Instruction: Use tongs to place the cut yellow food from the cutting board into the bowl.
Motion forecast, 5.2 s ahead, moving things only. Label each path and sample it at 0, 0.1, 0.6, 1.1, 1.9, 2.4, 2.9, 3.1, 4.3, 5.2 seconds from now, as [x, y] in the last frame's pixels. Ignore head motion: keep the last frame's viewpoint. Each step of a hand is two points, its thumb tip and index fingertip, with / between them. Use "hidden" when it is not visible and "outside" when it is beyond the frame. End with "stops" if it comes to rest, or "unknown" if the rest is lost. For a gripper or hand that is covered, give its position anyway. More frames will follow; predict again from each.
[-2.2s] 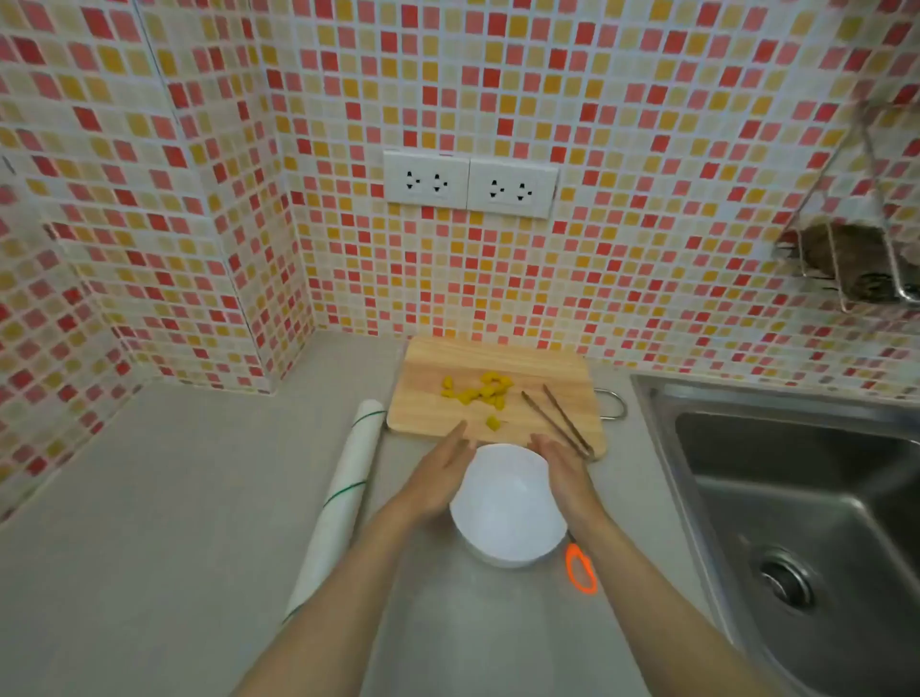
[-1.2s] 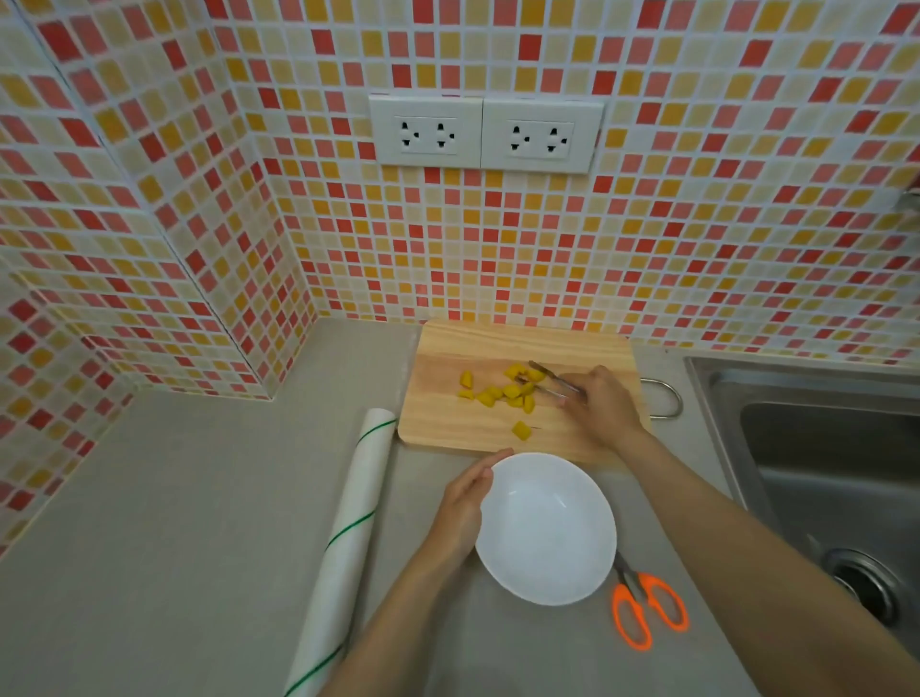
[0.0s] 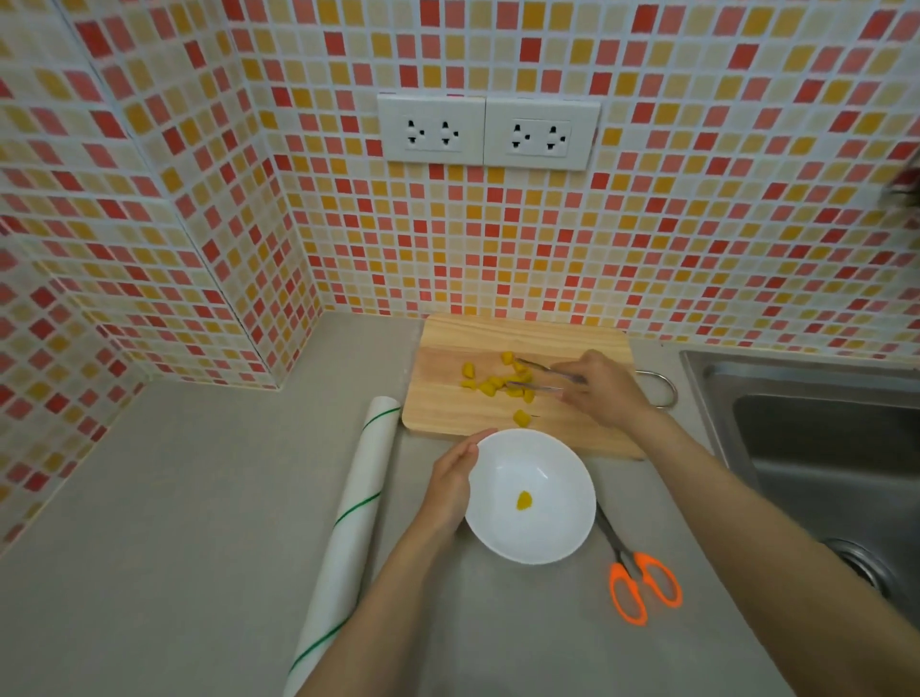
metal tongs: [552, 378] [546, 380] [564, 398] [586, 382] [565, 446] [542, 394] [535, 388] [554, 408] [556, 383] [554, 418]
yellow food piece: hidden hidden [531, 385] [543, 531] stops
pair of yellow food pieces: hidden hidden hidden [533, 387] [528, 456] [521, 486] stops
yellow food piece: hidden hidden [498, 378] [498, 378] [498, 378] [498, 378] [503, 374] [514, 389] [523, 465] [523, 465]
pair of yellow food pieces: hidden hidden [515, 362] [515, 362] [515, 362] [515, 362] [515, 362] [515, 362] [531, 367] [505, 471]
right hand: [556, 391]/[550, 366] [551, 390]/[539, 371] [573, 409]/[562, 387] [590, 400]/[586, 397] [573, 463]/[555, 436] [547, 406]/[536, 385] [546, 400]/[535, 382] [563, 421]/[555, 397] [566, 395]/[557, 375] [559, 427]/[546, 413]

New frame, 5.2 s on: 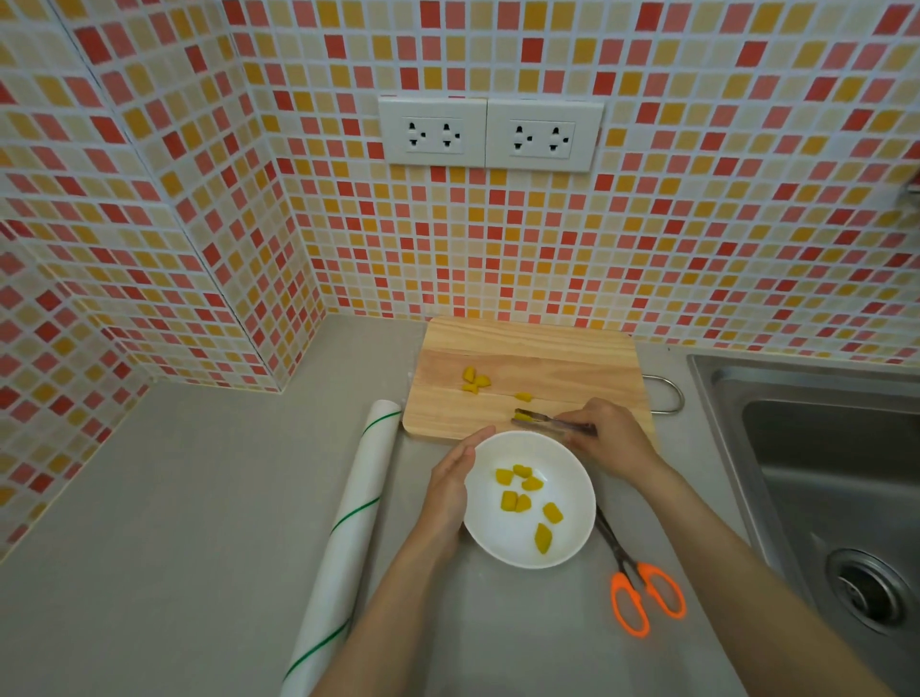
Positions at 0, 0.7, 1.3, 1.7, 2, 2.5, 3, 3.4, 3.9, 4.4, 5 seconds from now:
metal tongs: [555, 423] [569, 439] [557, 414] [574, 491] [531, 392] [507, 388] [581, 497] [564, 397] [494, 380] [530, 468] [577, 398]
yellow food piece: [520, 417] [506, 543] stops
yellow food piece: [523, 397] [523, 397] [520, 401] [508, 521] [508, 521] [508, 521] [508, 521] [508, 521] [508, 521] [508, 521] hidden
cluster of yellow food pieces: [477, 385] [477, 385] [477, 385] [477, 385] [477, 385] [478, 381] [532, 521] stops
yellow food piece: [469, 375] [469, 375] [469, 375] [469, 375] [469, 375] [469, 375] [469, 375] [469, 375] [471, 374] [493, 467] [498, 522]
right hand: [560, 431]/[547, 418] [577, 455]/[562, 414] [568, 426]/[557, 409] [588, 512]/[569, 468] [539, 412]/[533, 379] [520, 396]/[508, 383] [597, 510]/[571, 471] [575, 416]/[566, 378] [509, 390]/[498, 379] [542, 470]/[522, 445] [582, 417]/[588, 390]

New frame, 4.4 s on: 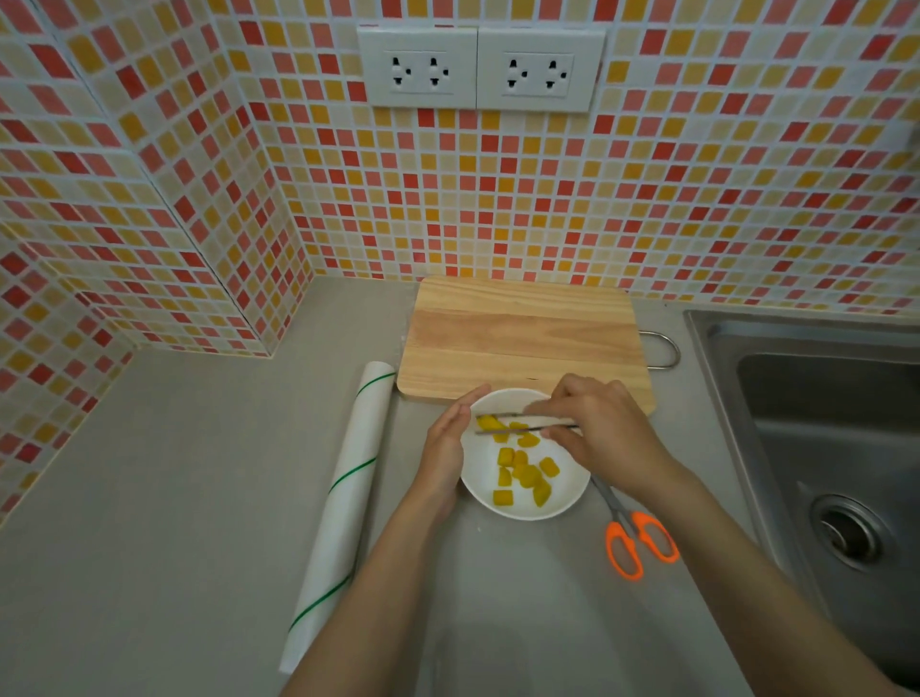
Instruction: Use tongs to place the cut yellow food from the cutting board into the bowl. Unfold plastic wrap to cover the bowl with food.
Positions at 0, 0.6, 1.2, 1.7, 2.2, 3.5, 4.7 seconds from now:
white bowl: [523, 454] [529, 454] [511, 517] stops
metal tongs: [526, 423] [572, 354] [557, 349] [589, 403] stops
roll of plastic wrap with green stripe: [342, 509] [342, 509] [342, 509] [341, 507] [347, 466] [342, 434] [371, 436]
yellow food piece: [489, 424] [494, 478] [494, 478] [494, 478] [494, 478] hidden hidden
left hand: [473, 407]/[492, 389] [472, 404]/[490, 386] [311, 408]/[330, 389] [342, 482]/[354, 459] [336, 459]/[377, 429] [328, 427]/[370, 417] [360, 437]/[391, 418]
right hand: [538, 425]/[517, 401] [577, 373]/[583, 346] [536, 356]/[554, 315] [352, 526]/[324, 497] [349, 510]/[362, 496] [402, 484]/[395, 506] [395, 459]/[393, 478]

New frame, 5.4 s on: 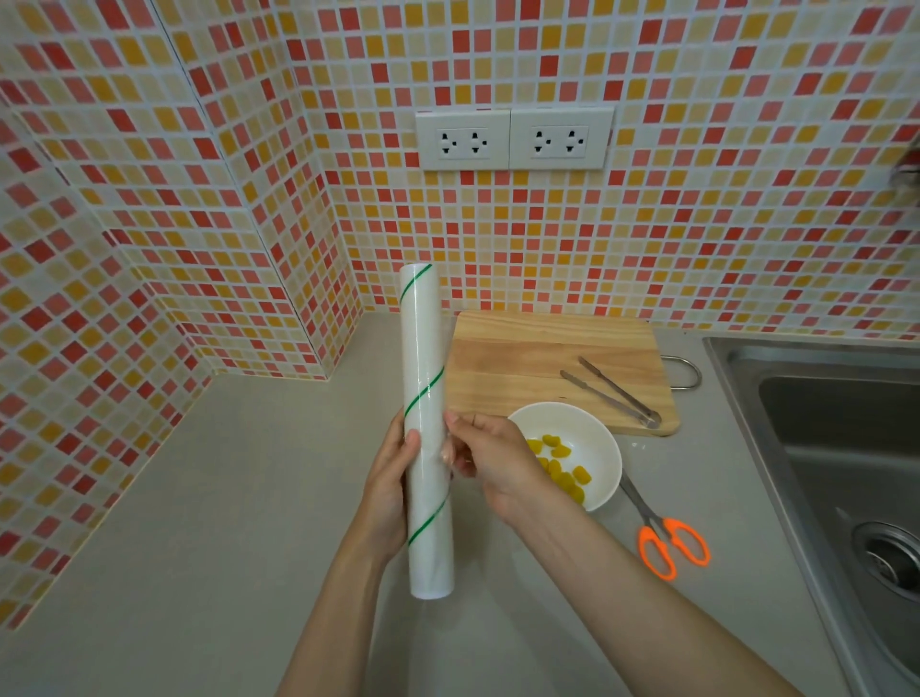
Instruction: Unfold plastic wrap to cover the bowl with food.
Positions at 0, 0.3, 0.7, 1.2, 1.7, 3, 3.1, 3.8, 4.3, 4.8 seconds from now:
roll of plastic wrap with green stripe: [425, 430] [423, 433] [418, 426] [432, 423] [447, 442] [445, 433] [443, 433] [445, 432] [446, 433] [457, 442]
left hand: [428, 428]/[442, 406] [418, 438]/[436, 413] [420, 441]/[425, 408] [420, 423]/[448, 404] [444, 440]/[481, 429] [440, 432]/[477, 429] [439, 433]/[474, 426] [439, 434]/[474, 429] [442, 432]/[477, 427] [446, 437]/[483, 444]
right hand: [443, 413]/[447, 437] [446, 418]/[444, 430] [433, 412]/[440, 422] [450, 389]/[452, 402] [477, 302]/[479, 284] [486, 303]/[478, 312] [496, 301]/[487, 310] [476, 332]/[473, 335] [475, 341]/[470, 335] [500, 348]/[490, 358]

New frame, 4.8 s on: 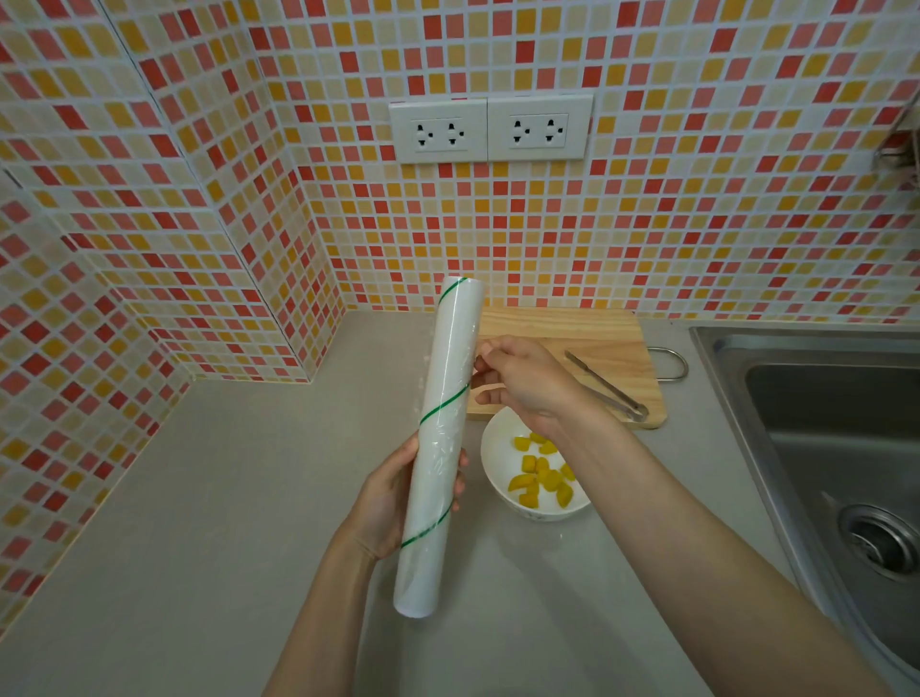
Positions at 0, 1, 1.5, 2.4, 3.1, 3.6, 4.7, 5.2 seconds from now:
roll of plastic wrap with green stripe: [440, 446] [447, 424] [429, 416] [534, 483] [548, 502] [551, 493] [519, 442] [501, 443]
left hand: [428, 441]/[467, 446] [441, 430]/[460, 409] [410, 394]/[456, 409] [413, 376]/[417, 354] [447, 357]/[453, 348] [426, 329]/[432, 331] [501, 384]/[541, 393] [523, 393]/[522, 397]
right hand: [482, 347]/[471, 358] [469, 410]/[467, 416] [445, 401]/[443, 411] [484, 396]/[479, 372] [489, 429]/[474, 424] [509, 395]/[485, 398] [520, 363]/[522, 379] [570, 345]/[562, 362]

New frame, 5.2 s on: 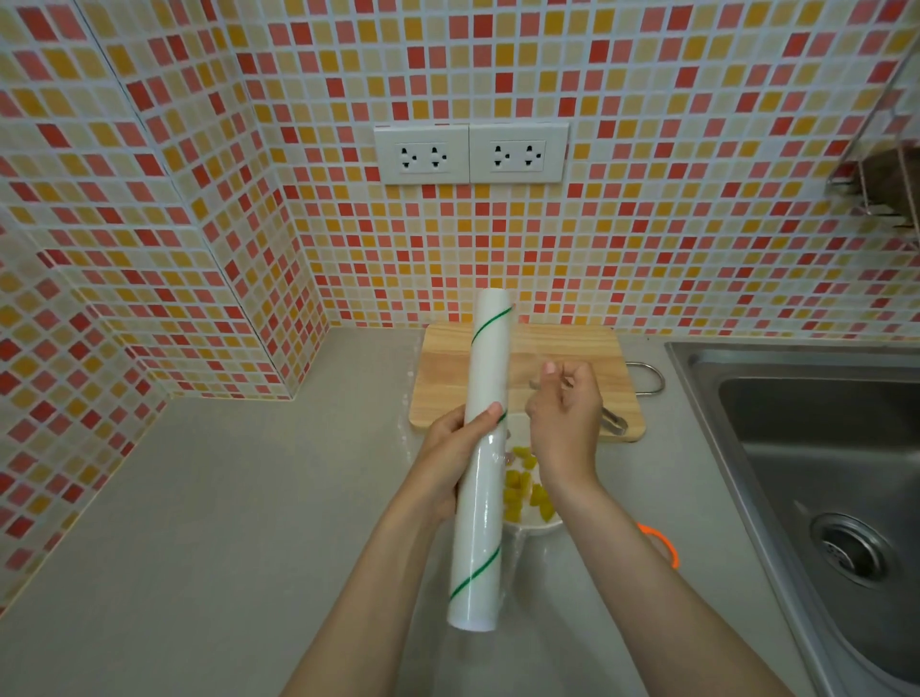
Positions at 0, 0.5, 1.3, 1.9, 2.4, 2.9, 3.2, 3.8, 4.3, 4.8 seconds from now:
white bowl: [526, 481] [526, 481] [526, 481] [526, 481] [526, 481] [526, 481] [521, 465] [532, 462] [534, 467] [532, 452]
roll of plastic wrap with green stripe: [484, 457] [481, 452] [441, 493] [448, 505] [447, 505] [448, 505] [446, 506] [453, 508] stops
left hand: [506, 407]/[505, 412] [488, 398]/[488, 382] [456, 425]/[438, 383] [458, 438]/[446, 401] [457, 439]/[444, 404] [456, 438]/[445, 403] [455, 440]/[444, 404] [462, 440]/[448, 405] [460, 442]/[444, 408] [459, 444]/[440, 409]
right hand: [550, 360]/[543, 377] [580, 354]/[574, 374] [606, 409]/[601, 424] [572, 452]/[564, 436] [566, 437]/[581, 463] [566, 443]/[552, 439] [563, 424]/[577, 461] [555, 380]/[520, 397] [612, 402]/[558, 414] [596, 447]/[604, 419]

